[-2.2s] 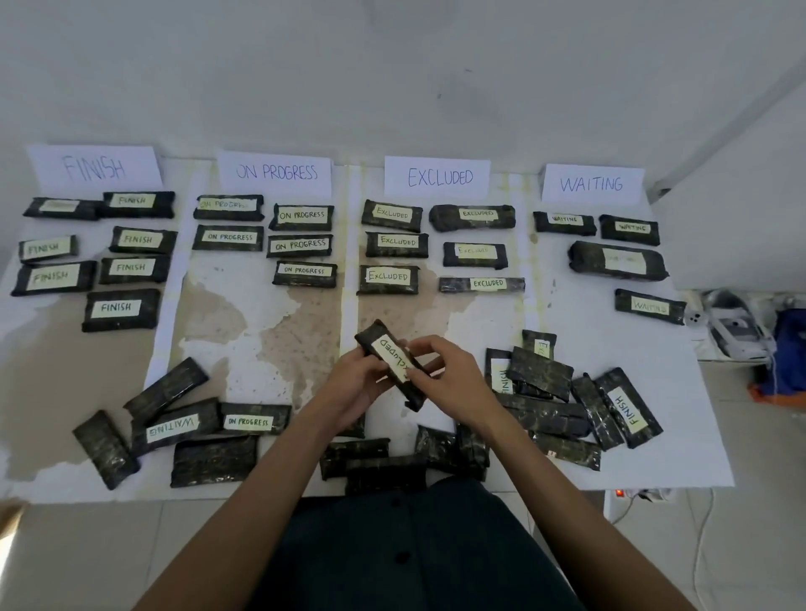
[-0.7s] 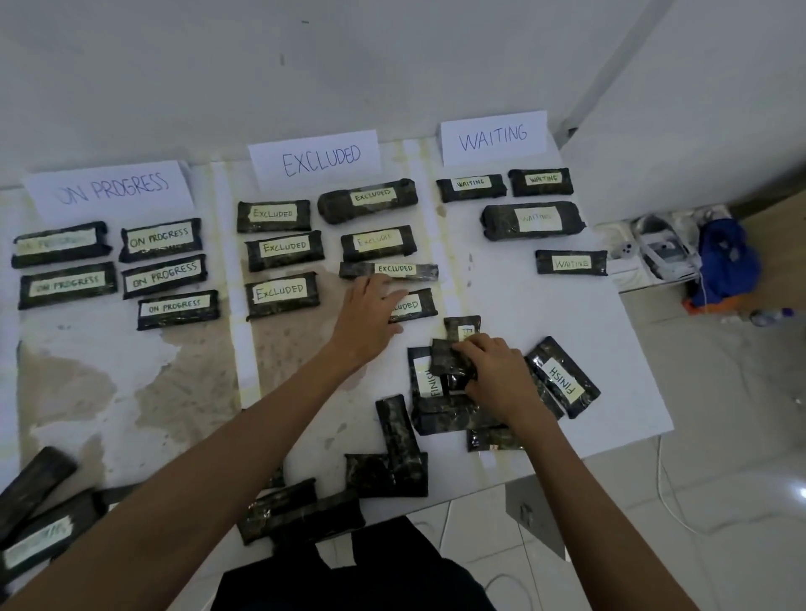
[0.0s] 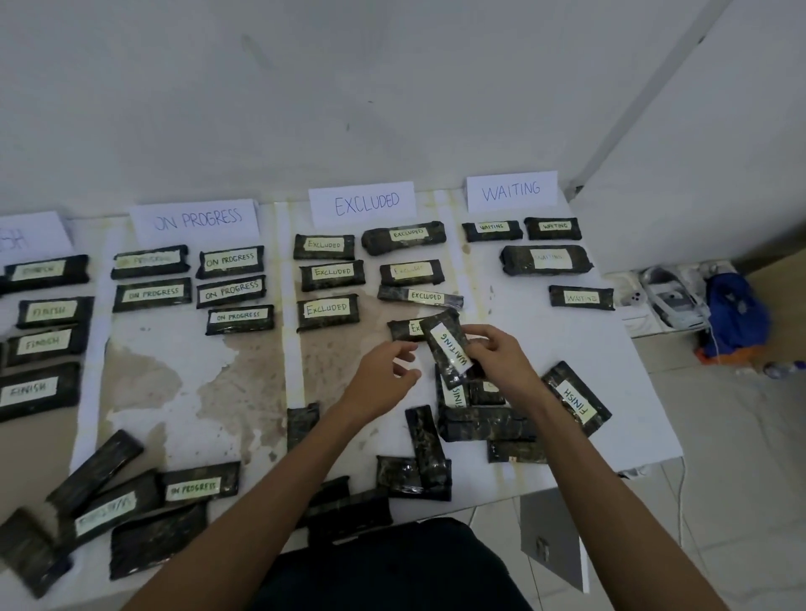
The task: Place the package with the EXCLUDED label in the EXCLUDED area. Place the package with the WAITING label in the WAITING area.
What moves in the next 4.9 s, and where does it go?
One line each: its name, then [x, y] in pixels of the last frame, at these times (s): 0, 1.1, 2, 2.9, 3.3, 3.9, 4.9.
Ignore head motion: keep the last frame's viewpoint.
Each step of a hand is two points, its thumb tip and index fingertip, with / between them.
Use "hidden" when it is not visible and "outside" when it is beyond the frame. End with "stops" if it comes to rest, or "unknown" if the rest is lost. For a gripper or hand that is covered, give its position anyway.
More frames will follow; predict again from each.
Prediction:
black package labeled WAITING: [451, 346] [505, 302] [522, 304] stops
black package labeled EXCLUDED: [486, 356] [486, 356] [491, 354] [353, 364] [316, 362] [346, 347] [343, 345]
black package labeled ON PROGRESS: [302, 426] [302, 426] [302, 426] [302, 426] [302, 426] [302, 426] [280, 404]
left hand: [417, 366]/[416, 341] [489, 322]/[498, 282] [479, 352]/[486, 329] [348, 392]/[347, 341] [317, 387]/[309, 339] [340, 367]/[338, 329] [281, 407]/[276, 381]
right hand: [467, 348]/[458, 333] [530, 361]/[532, 351] [471, 376]/[492, 357] [342, 387]/[353, 331] [346, 371]/[358, 347] [369, 396]/[369, 373] [300, 414]/[301, 398]

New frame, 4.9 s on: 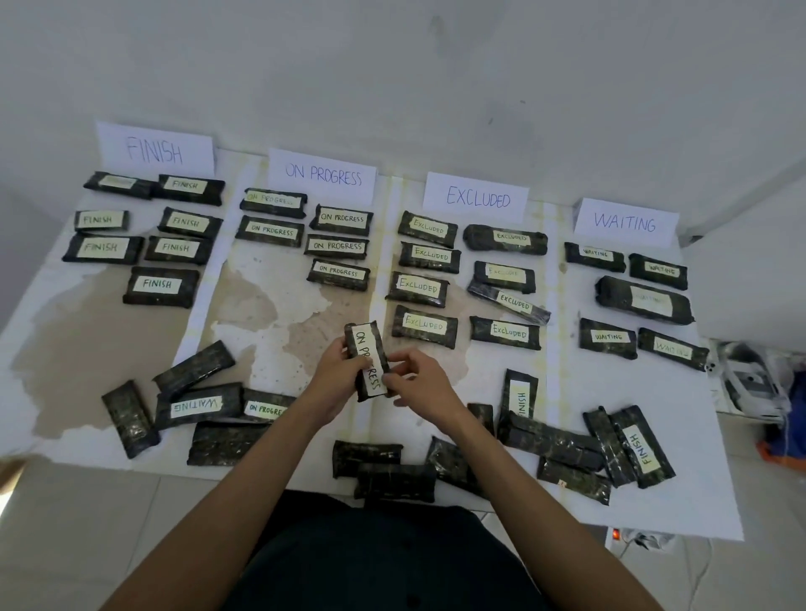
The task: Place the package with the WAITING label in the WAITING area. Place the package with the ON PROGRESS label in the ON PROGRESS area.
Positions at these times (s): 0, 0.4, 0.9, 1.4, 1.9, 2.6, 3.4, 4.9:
black package labeled ON PROGRESS: [366, 360] [327, 350] [263, 302] [280, 267] stops
black package labeled WAITING: [194, 368] [194, 368] [194, 368] [194, 368] [194, 363] [197, 327] [277, 351] [601, 373]
left hand: [366, 363]/[365, 339] [306, 366]/[297, 308] [244, 319]/[252, 279] [268, 285]/[270, 247] [225, 359]/[225, 324] [190, 318]/[208, 309] [269, 369]/[289, 325] [594, 381]/[607, 357]
right hand: [384, 375]/[387, 361] [352, 354]/[342, 342] [282, 311]/[296, 301] [288, 348]/[302, 326] [273, 351]/[287, 327] [214, 344]/[227, 326] [306, 352]/[307, 345] [608, 472]/[619, 448]

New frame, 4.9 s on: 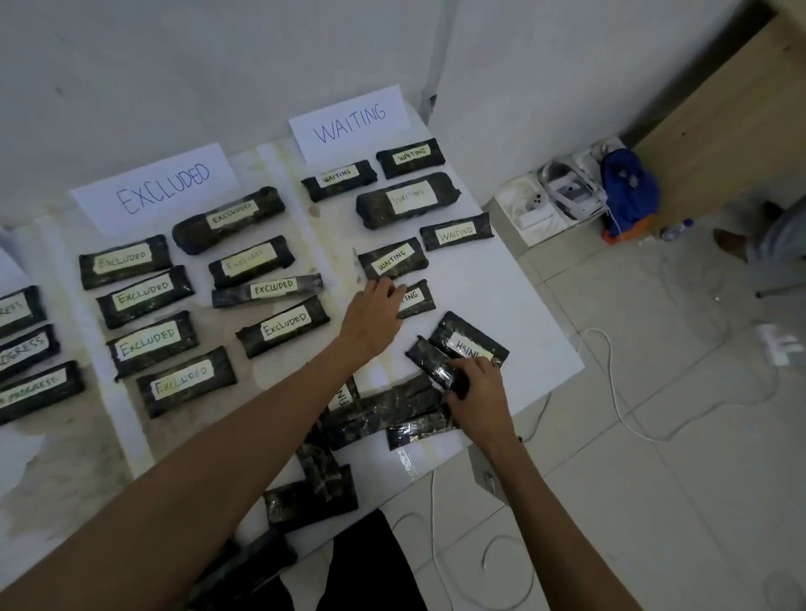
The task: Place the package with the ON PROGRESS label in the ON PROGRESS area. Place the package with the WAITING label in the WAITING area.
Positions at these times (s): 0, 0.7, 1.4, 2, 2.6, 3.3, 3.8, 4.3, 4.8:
slim black package labeled ON PROGRESS: [436, 365] [430, 348] [203, 408] [71, 426] stops
thick black roll labeled WAITING: [382, 411] [382, 411] [382, 411] [382, 411] [380, 411] [363, 368] [365, 392] [417, 325] [474, 276]
left hand: [399, 315]/[400, 282] [378, 366]/[379, 337] [211, 437]/[192, 391] [57, 454]/[65, 418] [172, 484]/[186, 456] [335, 426]/[311, 372] [334, 387]/[329, 370] [409, 319]/[406, 316] [400, 324]/[407, 298]
right hand: [451, 395]/[451, 365] [447, 368]/[436, 359] [224, 465]/[242, 416] [181, 474]/[191, 450] [341, 447]/[326, 403] [393, 369]/[369, 306] [355, 347]/[331, 336] [431, 354]/[420, 301] [492, 283]/[471, 256]

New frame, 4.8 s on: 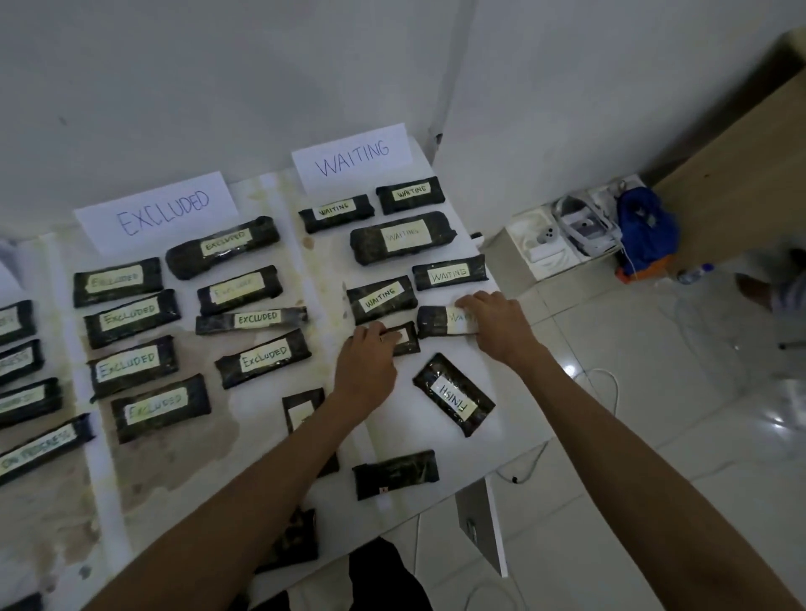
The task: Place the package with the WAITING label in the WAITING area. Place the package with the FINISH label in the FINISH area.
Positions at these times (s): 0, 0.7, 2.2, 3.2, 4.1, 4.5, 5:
black package labeled FINISH: [453, 394] [446, 386] outside outside outside stops
left hand: [382, 365]/[392, 337] [364, 416]/[371, 390] outside outside outside outside outside
right hand: [480, 329]/[461, 300] [434, 404]/[448, 360] outside outside outside outside outside

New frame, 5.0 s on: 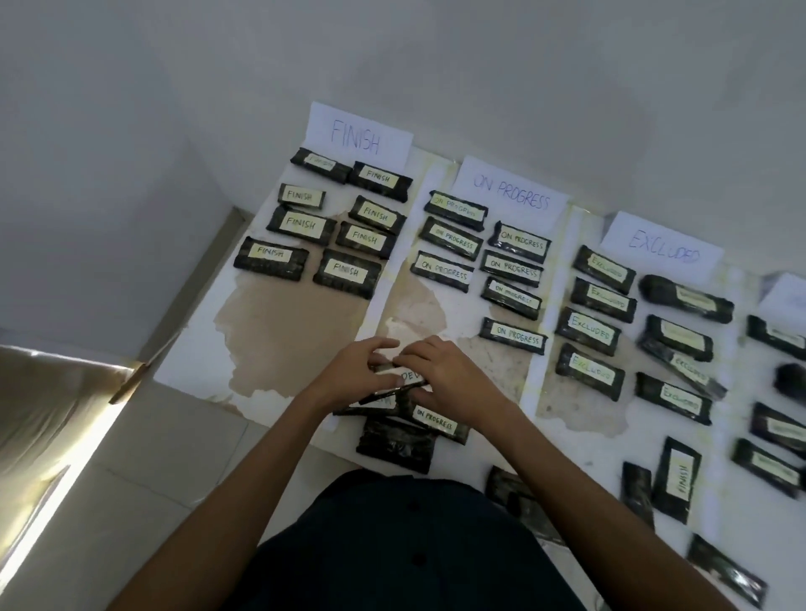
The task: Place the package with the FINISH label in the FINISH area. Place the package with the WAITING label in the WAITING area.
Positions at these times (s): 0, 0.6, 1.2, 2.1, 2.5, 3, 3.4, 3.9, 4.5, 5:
black package labeled EXCLUDED: [398, 377] [576, 401] stops
slim black package labeled FINISH: [637, 493] [636, 498] [635, 503] [669, 493] [609, 446] [458, 360] [337, 308] [323, 312] stops
wide black package labeled WAITING: [371, 403] [371, 403] [371, 403] [371, 403] [371, 403] [371, 403] [371, 403] [371, 403] [366, 402] [395, 377]
left hand: [407, 381]/[401, 342] [530, 399]/[541, 375] [570, 437]/[575, 414] [656, 484]/[660, 444] [590, 433]/[584, 409] [419, 355]/[414, 335] [302, 334]/[295, 309] [296, 335]/[289, 307] [317, 394]/[315, 363] [364, 395]/[364, 368]
right hand: [415, 393]/[398, 363] [585, 427]/[589, 394] [636, 475]/[651, 455] [676, 489]/[667, 465] [608, 472]/[619, 431] [464, 381]/[464, 345] [348, 322]/[349, 299] [332, 327]/[330, 299] [357, 410]/[354, 378] [397, 364]/[414, 353]

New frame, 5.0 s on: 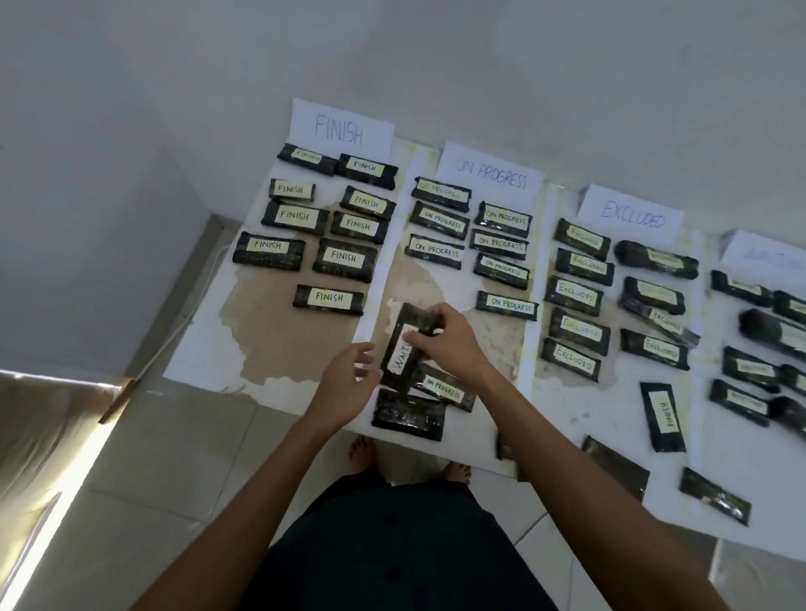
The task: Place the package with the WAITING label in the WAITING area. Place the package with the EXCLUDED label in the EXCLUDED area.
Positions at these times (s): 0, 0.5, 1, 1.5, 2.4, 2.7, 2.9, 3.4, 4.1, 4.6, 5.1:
wide black package labeled WAITING: [405, 346] [454, 364] [562, 400] [787, 468] outside stops
slim black package labeled EXCLUDED: [715, 495] [715, 495] [715, 495] [715, 495] [715, 495] [693, 495] [715, 483] [779, 486] [691, 402] [650, 374] [648, 384]
black package labeled FINISH: [662, 416] [662, 416] [662, 416] [662, 416] [662, 416] [662, 416] [662, 416] [662, 416] [662, 416] [660, 419] [668, 443]
left hand: [378, 366]/[375, 343] [419, 354]/[436, 346] [537, 372]/[546, 361] [732, 430]/[741, 424] [753, 459]/[761, 449] [725, 466]/[731, 455] [727, 463]/[737, 454] [768, 465]/[779, 452] [682, 416]/[689, 384] [639, 384]/[649, 358] [636, 395]/[650, 370]
right hand: [406, 334]/[422, 323] [463, 382]/[475, 328] [570, 429]/[566, 379] [797, 499]/[798, 458] [791, 497]/[792, 464] [725, 533]/[716, 500] [741, 508]/[729, 490] [788, 499]/[782, 480] [736, 421]/[731, 421] [661, 444]/[676, 419] [666, 458]/[683, 429]

